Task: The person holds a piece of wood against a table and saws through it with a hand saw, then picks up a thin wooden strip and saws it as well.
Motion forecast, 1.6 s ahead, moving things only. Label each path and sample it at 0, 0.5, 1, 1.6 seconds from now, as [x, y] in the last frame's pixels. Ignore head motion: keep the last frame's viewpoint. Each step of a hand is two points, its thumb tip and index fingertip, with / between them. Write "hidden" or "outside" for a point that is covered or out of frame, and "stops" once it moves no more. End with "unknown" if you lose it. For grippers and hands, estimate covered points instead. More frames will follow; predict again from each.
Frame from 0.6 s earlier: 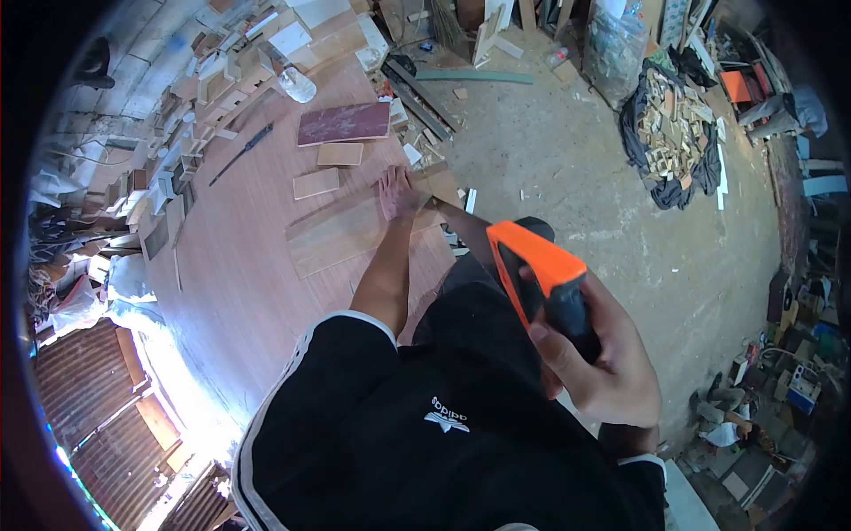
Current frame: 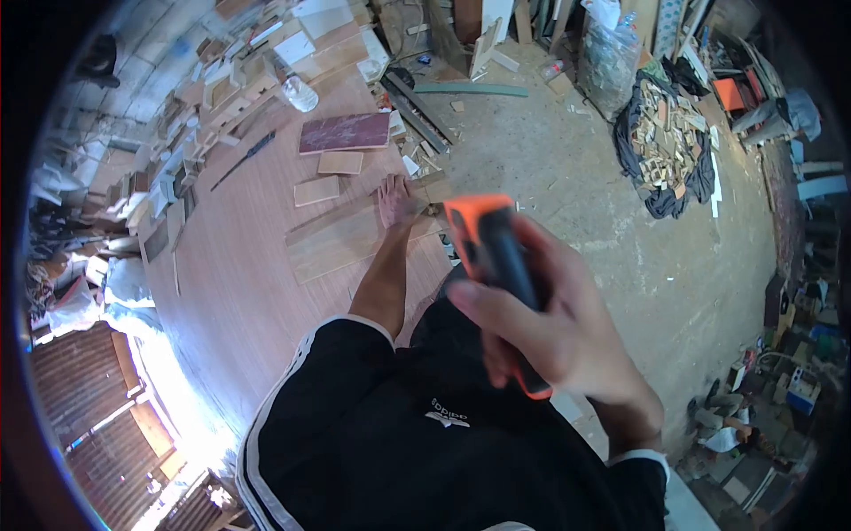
hand saw with orange and black handle: [484, 250] [672, 157] [560, 180] [530, 210]
long thin wooden board: [363, 228] [363, 228] [391, 217] [401, 215]
left hand: [407, 180]/[402, 176] [406, 179]/[402, 175] [378, 245]/[361, 195] [369, 233]/[361, 217]
right hand: [466, 290]/[472, 249] [764, 124]/[752, 166] [566, 205]/[567, 198] [524, 219]/[529, 218]

